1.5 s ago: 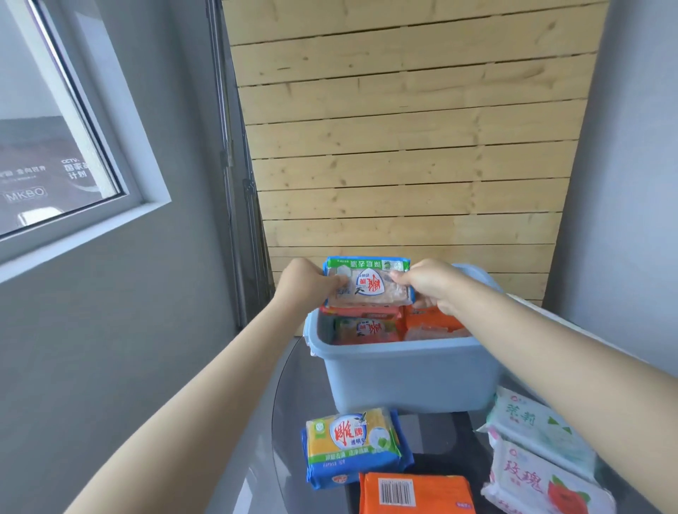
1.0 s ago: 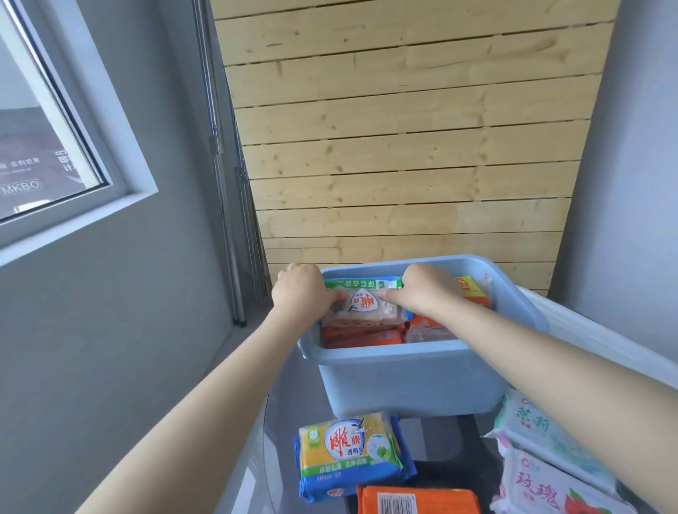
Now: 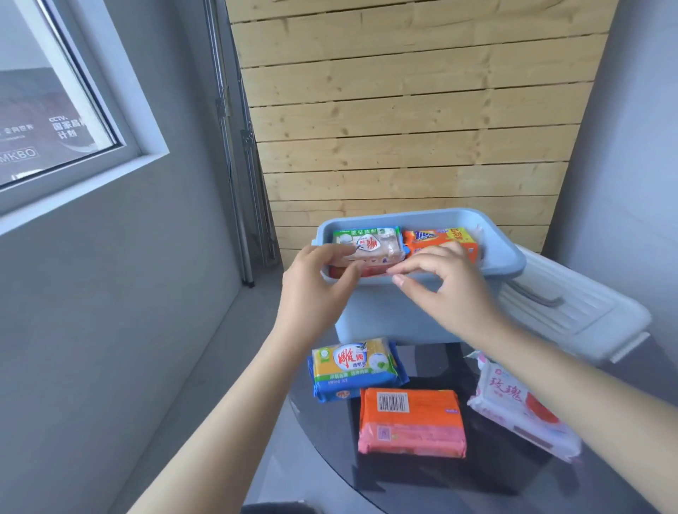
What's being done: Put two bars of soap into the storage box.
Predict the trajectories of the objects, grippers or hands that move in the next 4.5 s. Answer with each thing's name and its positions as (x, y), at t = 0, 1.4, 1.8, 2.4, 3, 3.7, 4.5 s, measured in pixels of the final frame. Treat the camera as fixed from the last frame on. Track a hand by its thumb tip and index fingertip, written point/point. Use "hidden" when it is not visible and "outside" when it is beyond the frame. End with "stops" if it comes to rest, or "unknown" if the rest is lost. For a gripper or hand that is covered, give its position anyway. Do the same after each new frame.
yellow soap in blue wrapper: (355, 367) (410, 409) (413, 411) (421, 303) (383, 249) (374, 266) (374, 268)
orange and pink wrapped soap: (412, 421) (412, 421) (406, 438) (410, 339) (359, 286) hidden hidden
left hand: (357, 262)/(358, 248) (385, 402)/(358, 372) (385, 401)/(382, 403) (388, 294)/(390, 293) (369, 239)/(355, 242) (374, 253)/(343, 263) (375, 247)/(379, 241)
right hand: (395, 276)/(386, 273) (436, 402)/(449, 398) (437, 401)/(441, 383) (450, 291)/(459, 269) (406, 239)/(413, 225) (386, 247)/(399, 263) (373, 245)/(394, 253)

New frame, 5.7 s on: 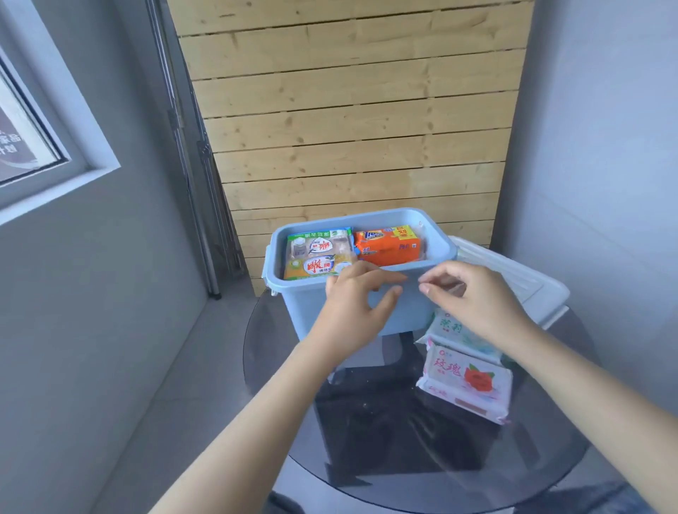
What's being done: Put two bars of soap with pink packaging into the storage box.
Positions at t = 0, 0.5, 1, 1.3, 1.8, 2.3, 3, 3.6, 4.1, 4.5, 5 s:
pink rose soap pack: (466, 380) (472, 385) (486, 377) (491, 326) (483, 324) (492, 343) (413, 219) (404, 249) (400, 254) (417, 252) (417, 252)
white and green jasmine soap pack: (461, 336) (461, 336) (461, 336) (461, 336) (461, 336) (483, 378) (408, 258) hidden hidden hidden hidden
left hand: (399, 285)/(408, 277) (443, 356)/(432, 355) (470, 362)/(450, 353) (466, 321)/(459, 313) (459, 313)/(447, 314) (461, 324)/(447, 335) (390, 212)/(372, 219) (393, 257)/(373, 263) (394, 250)/(392, 243) (415, 231)/(418, 242) (500, 301)/(501, 302)
right hand: (421, 288)/(419, 286) (480, 371)/(497, 364) (496, 381)/(514, 371) (505, 331)/(517, 321) (499, 328)/(507, 334) (508, 339)/(512, 342) (428, 215)/(433, 226) (409, 251)/(432, 247) (400, 250)/(393, 243) (440, 243)/(436, 230) (538, 318)/(539, 313)

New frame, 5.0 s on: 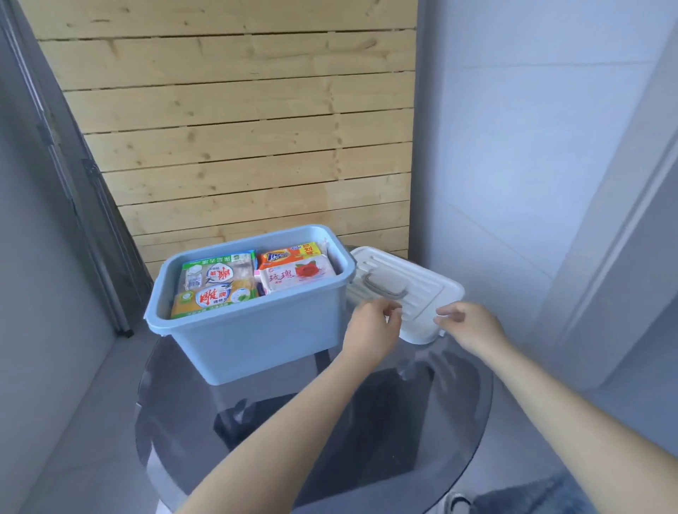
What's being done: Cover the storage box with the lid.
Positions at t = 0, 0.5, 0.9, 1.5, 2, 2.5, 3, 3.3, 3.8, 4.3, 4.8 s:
white storage box lid with handle: (398, 288) (400, 284) (397, 286) (441, 265) (400, 199) (260, 226) (246, 257) (251, 268) stops
left hand: (396, 307)/(399, 307) (416, 326)/(412, 319) (411, 334)/(411, 326) (445, 303)/(437, 290) (368, 221)/(318, 192) (180, 241)/(163, 266) (164, 287)/(149, 314) (167, 298)/(139, 329) (182, 288)/(185, 299) (171, 285)/(170, 277) (166, 286)/(173, 288)
right hand: (433, 318)/(434, 313) (435, 318)/(445, 323) (432, 317)/(441, 324) (462, 285)/(471, 276) (448, 247)/(455, 238) (353, 235)/(347, 220) (335, 233)/(341, 245) (338, 243)/(339, 248) (330, 248)/(335, 256) (334, 245)/(337, 249) (338, 240)/(339, 238)

